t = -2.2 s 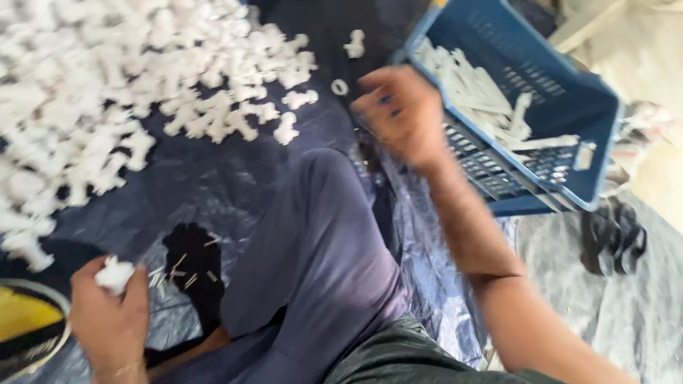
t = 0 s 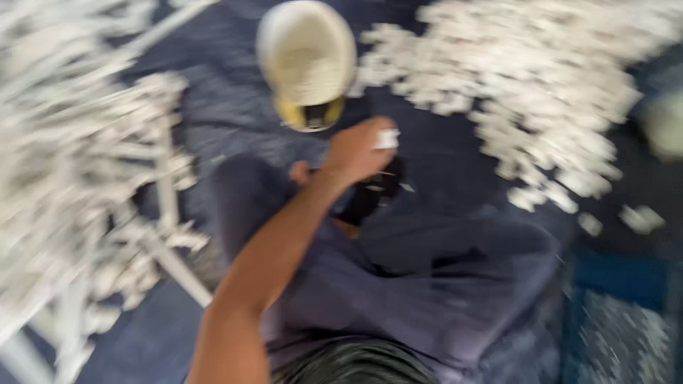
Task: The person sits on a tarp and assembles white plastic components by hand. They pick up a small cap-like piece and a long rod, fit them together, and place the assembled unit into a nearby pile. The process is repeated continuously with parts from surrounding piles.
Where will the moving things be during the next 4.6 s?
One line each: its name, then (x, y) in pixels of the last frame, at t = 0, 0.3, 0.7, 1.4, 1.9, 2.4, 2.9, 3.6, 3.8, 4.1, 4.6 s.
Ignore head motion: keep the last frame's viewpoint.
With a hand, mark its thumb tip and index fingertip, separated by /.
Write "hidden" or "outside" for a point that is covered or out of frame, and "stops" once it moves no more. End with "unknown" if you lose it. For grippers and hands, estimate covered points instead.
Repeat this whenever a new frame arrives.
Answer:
white plastic valve fitting: (386, 139) (398, 123) (388, 122) (384, 119) (386, 127) (403, 134) (406, 152) (402, 157) (402, 159) (377, 119) (376, 123)
bundle of white plastic rods: hidden outside outside (440, 134) (450, 137) stops
long white plastic rod: hidden hidden hidden hidden (491, 145) (437, 162) (461, 182) (464, 184) (465, 181) (436, 119) (438, 118)
left hand: (393, 148)/(391, 126) (406, 135)/(404, 109) (399, 132)/(394, 107) (391, 129)/(385, 107) (402, 140)/(391, 116) (418, 143)/(418, 126) (418, 158)/(415, 151) (413, 161)/(411, 160) (412, 164)/(410, 160) (387, 126)/(383, 120) (389, 127)/(384, 120)

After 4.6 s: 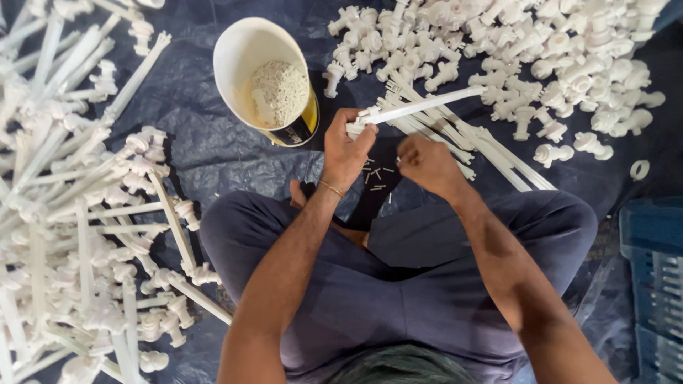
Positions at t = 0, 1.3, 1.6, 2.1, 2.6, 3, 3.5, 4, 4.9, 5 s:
white plastic valve fitting: (360, 124) (392, 150) (403, 153) (397, 151) (390, 108) (266, 87) hidden hidden hidden hidden
long white plastic rod: (425, 105) (451, 143) (466, 165) (463, 170) (443, 130) (373, 114) hidden hidden hidden hidden
long white plastic rod: hidden hidden hidden hidden hidden hidden (466, 128) (435, 148) (506, 129) (506, 128)
left hand: (374, 125)/(368, 118) (405, 157)/(399, 138) (415, 175)/(400, 141) (426, 159)/(406, 140) (373, 115)/(359, 95) (370, 113)/(361, 109) (383, 136)/(373, 132) (423, 173)/(417, 164) (382, 121)/(384, 123) (390, 130)/(389, 129)
right hand: (403, 166)/(404, 153) (406, 153)/(413, 144) (404, 158)/(410, 144) (406, 152)/(410, 150) (442, 142)/(451, 121) (442, 124)/(425, 116) (448, 119)/(448, 108) (450, 107)/(461, 88) (486, 105)/(488, 86) (480, 107)/(484, 91)

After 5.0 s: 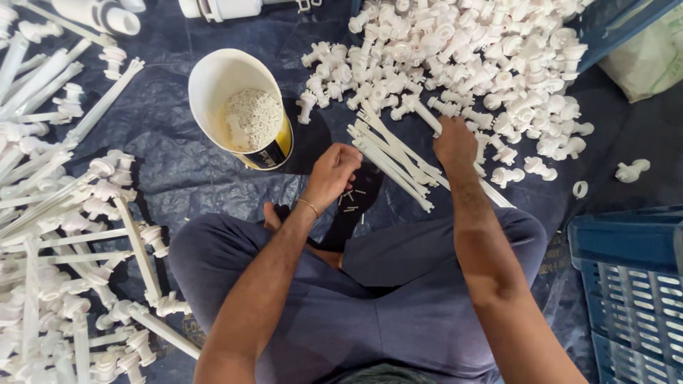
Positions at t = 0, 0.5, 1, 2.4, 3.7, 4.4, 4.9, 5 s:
long white plastic rod: (461, 154) (408, 138) (396, 176) (419, 173) (391, 137) (392, 123) (420, 166) (418, 164)
white plastic valve fitting: hidden (351, 163) (340, 151) (354, 163) (341, 156) (352, 156) stops
left hand: (357, 158)/(355, 157) (371, 170)/(365, 153) (354, 156)/(350, 139) (363, 170)/(363, 161) (353, 160)/(347, 145) (359, 164)/(350, 142) (365, 178)/(357, 145) (369, 176)/(354, 147)
right hand: (437, 135)/(439, 121) (395, 132)/(393, 134) (376, 158)/(373, 143) (359, 173)/(378, 161) (360, 159)/(366, 146) (358, 159)/(367, 152) (356, 161)/(363, 140) (360, 159)/(360, 138)

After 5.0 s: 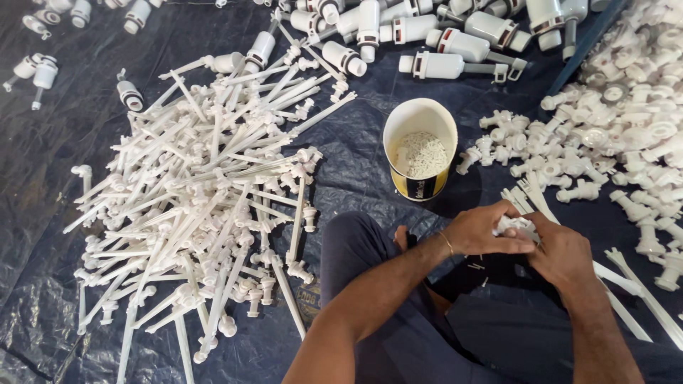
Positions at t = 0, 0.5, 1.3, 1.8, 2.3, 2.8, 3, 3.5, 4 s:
long white plastic rod: (587, 265) (571, 264) (548, 230) (573, 246) (559, 231) (569, 234) (570, 245) (582, 251) (596, 258)
white plastic valve fitting: (513, 226) (510, 225) (509, 218) (521, 210) (516, 204) (518, 201) (517, 201) (518, 206) (520, 211)
left hand: (522, 251)/(516, 221) (530, 240)/(509, 214) (523, 237)/(512, 222) (516, 209)/(514, 203) (517, 204)/(514, 197) (516, 201)/(514, 194) (515, 200)/(513, 193) (516, 204)/(511, 196) (526, 228)/(510, 214)
right hand: (518, 234)/(526, 217) (512, 228)/(515, 229) (543, 238)/(546, 223) (530, 223)/(537, 211) (531, 213)/(531, 208) (532, 212)/(531, 207) (532, 211)/(531, 207) (531, 213)/(534, 212) (529, 224)/(527, 213)

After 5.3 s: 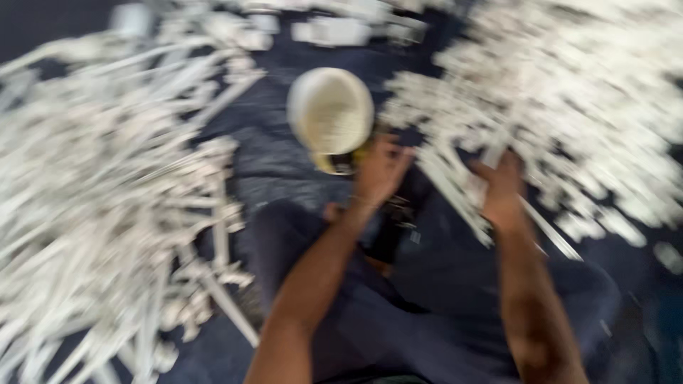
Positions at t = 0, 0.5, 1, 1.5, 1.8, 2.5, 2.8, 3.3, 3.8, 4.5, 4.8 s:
long white plastic rod: hidden (476, 183) (481, 151) (491, 147) (442, 141) (473, 179) (474, 174) (448, 179) (418, 184) (446, 194) (446, 193)
white plastic valve fitting: hidden hidden hidden hidden hidden (356, 139) (34, 16) (417, 177) (375, 167) (398, 186) (401, 180)
left hand: (412, 152)/(396, 140) (420, 167)/(411, 159) (420, 183)/(413, 176) (421, 182)/(415, 175) (408, 141)/(421, 159) (370, 125)/(351, 104) outside (438, 193)/(428, 184) (403, 174)/(402, 171) (410, 188)/(400, 167) (412, 181)/(401, 166)
right hand: (487, 181)/(471, 159) (453, 173)/(463, 156) (467, 155)/(477, 136) (478, 151)/(485, 133) (441, 159)/(446, 140) (479, 176)/(471, 158) (470, 179)/(475, 154) (441, 192)/(440, 186) (558, 161)/(551, 154) (428, 188)/(425, 183) (429, 183)/(425, 181)

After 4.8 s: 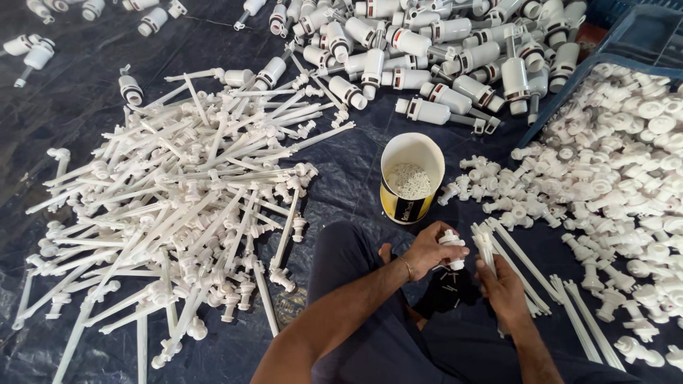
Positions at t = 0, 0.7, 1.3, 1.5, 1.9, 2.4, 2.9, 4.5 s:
long white plastic rod: (492, 275) (502, 275) (499, 292) (500, 300) (499, 297) (520, 311) (520, 313) (496, 264)
white plastic valve fitting: (452, 249) (365, 91) (463, 260) (464, 262) (466, 263) (467, 265) (464, 263) (450, 243)
left hand: (463, 251)/(455, 237) (395, 109)/(376, 78) (475, 268)/(471, 254) (474, 268)/(472, 257) (476, 272)/(472, 256) (474, 272)/(470, 266) (471, 270)/(467, 267) (450, 255)/(457, 247)
right hand: (478, 260)/(474, 259) (493, 261)/(489, 258) (478, 271)/(472, 267) (471, 279)/(473, 269) (465, 280)/(476, 266) (462, 277)/(479, 277) (460, 276)/(479, 275) (450, 310)/(457, 307)

